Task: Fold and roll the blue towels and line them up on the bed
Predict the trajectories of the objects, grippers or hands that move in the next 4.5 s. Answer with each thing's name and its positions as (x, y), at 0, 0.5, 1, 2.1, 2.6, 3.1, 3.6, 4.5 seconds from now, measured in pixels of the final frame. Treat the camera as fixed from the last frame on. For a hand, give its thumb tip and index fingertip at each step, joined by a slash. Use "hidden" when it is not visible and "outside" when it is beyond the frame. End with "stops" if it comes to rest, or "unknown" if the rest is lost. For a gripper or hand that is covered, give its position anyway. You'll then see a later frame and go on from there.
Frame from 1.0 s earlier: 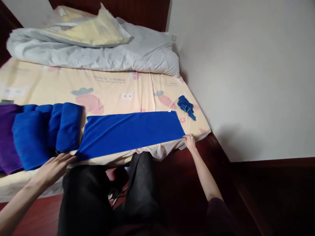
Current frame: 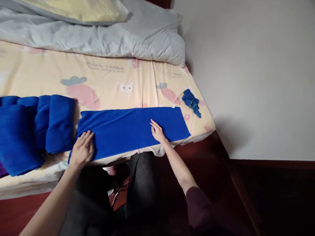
blue towel with white tag: (133, 130) (136, 129) (141, 128) (141, 128) (139, 128) (134, 129) (132, 129) (136, 129)
left hand: (94, 142)/(95, 132) (89, 140)/(85, 132) (87, 139)/(79, 131) (98, 134)/(93, 123) (91, 121)/(87, 112) (91, 119)/(85, 112) (91, 118)/(85, 111) (89, 146)/(82, 134)
right hand: (152, 127)/(148, 123) (179, 123)/(178, 118) (182, 122)/(181, 117) (181, 121)/(181, 117) (181, 122)/(181, 116) (179, 111)/(179, 109) (177, 110)/(178, 106) (184, 129)/(185, 124)

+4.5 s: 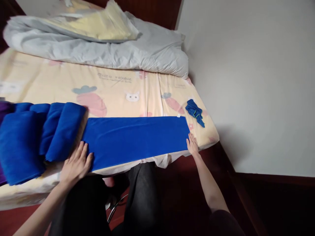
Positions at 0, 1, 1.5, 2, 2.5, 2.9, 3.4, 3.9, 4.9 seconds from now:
blue towel with white tag: (141, 138) (141, 139) (143, 139) (141, 139) (143, 140) (144, 137) (145, 138) (153, 138) (154, 142)
left hand: (91, 155)/(86, 141) (90, 181)/(79, 167) (90, 180)/(79, 167) (125, 161)/(126, 150) (147, 127)/(148, 122) (146, 119)/(149, 116) (148, 115)/(149, 113) (148, 109)/(150, 106) (84, 97)/(86, 84)
right hand: (188, 139)/(188, 133) (147, 161)/(147, 161) (149, 155)/(150, 157) (150, 156)/(150, 157) (150, 159)/(149, 159) (149, 159)/(149, 157) (150, 161)/(149, 159) (162, 164)/(160, 166) (233, 146)/(225, 136)

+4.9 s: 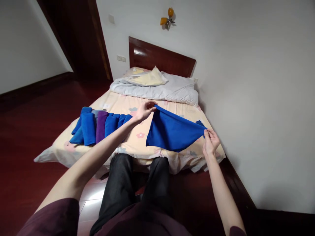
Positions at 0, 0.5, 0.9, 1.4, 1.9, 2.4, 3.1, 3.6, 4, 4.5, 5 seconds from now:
blue towel with white tag: (173, 130) (173, 133) (166, 141) (164, 121) (160, 130) (159, 135) (159, 136) (158, 139) (158, 139) (157, 141) (157, 143)
left hand: (158, 108)/(157, 105) (151, 112)/(148, 110) (145, 121)/(141, 119) (150, 103)/(147, 100) (143, 135)/(142, 133) (142, 143)/(139, 141) (142, 147)/(139, 145) (140, 152)/(137, 151) (146, 138)/(143, 138) (150, 125)/(147, 126) (147, 123)/(146, 123)
right hand: (205, 130)/(207, 130) (202, 133)/(205, 131) (199, 137)/(201, 135) (186, 115)/(189, 113) (176, 141)/(177, 139) (172, 148)/(175, 150) (170, 151)/(174, 152) (171, 154)/(175, 155) (171, 141)/(175, 142) (170, 129)/(171, 130) (170, 126)/(171, 128)

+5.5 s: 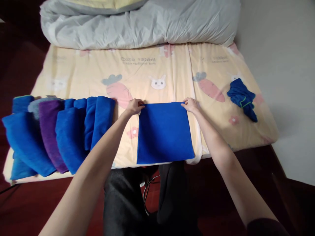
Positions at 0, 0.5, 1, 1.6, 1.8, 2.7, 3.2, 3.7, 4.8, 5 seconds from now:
left hand: (143, 107)/(144, 106) (141, 101)/(140, 98) (152, 109)/(147, 100) (151, 134)/(147, 123) (149, 143)/(145, 130) (140, 159)/(144, 150) (139, 154)/(143, 149) (136, 150)/(137, 150) (136, 148)/(136, 145) (136, 148)/(135, 145)
right hand: (182, 105)/(182, 104) (180, 100)/(182, 98) (171, 105)/(175, 98) (172, 127)/(174, 117) (175, 131)/(178, 121) (188, 156)/(184, 145) (190, 149)/(185, 143) (190, 149)/(187, 146) (192, 148)/(190, 147) (192, 148)/(190, 146)

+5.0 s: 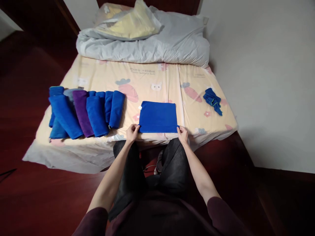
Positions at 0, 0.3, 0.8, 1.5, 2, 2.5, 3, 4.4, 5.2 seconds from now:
left hand: (139, 126)/(138, 126) (140, 128)/(137, 126) (139, 128)/(137, 128) (139, 129)/(138, 129) (139, 132)/(143, 129) (141, 135)/(142, 127) (139, 132)/(142, 127) (138, 127)/(138, 130) (138, 128)/(137, 128)
right hand: (178, 128)/(177, 128) (178, 128)/(178, 128) (178, 128)/(177, 129) (177, 128)/(177, 130) (178, 130)/(174, 130) (177, 135)/(173, 129) (176, 132)/(173, 128) (177, 127)/(176, 128) (176, 127)/(176, 128)

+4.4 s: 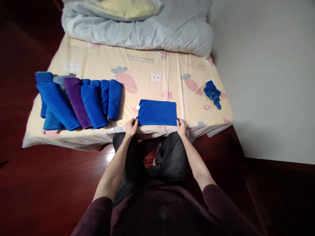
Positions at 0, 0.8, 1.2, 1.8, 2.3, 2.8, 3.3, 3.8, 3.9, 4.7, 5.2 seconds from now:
left hand: (138, 120)/(138, 122) (138, 120)/(137, 120) (138, 120)/(137, 119) (138, 121)/(140, 119) (140, 126)/(142, 119) (139, 122)/(140, 119) stops
right hand: (177, 120)/(176, 120) (177, 120)/(176, 121) (177, 121)/(177, 121) (177, 123)/(173, 120) (177, 126)/(173, 119) (177, 124)/(174, 119) stops

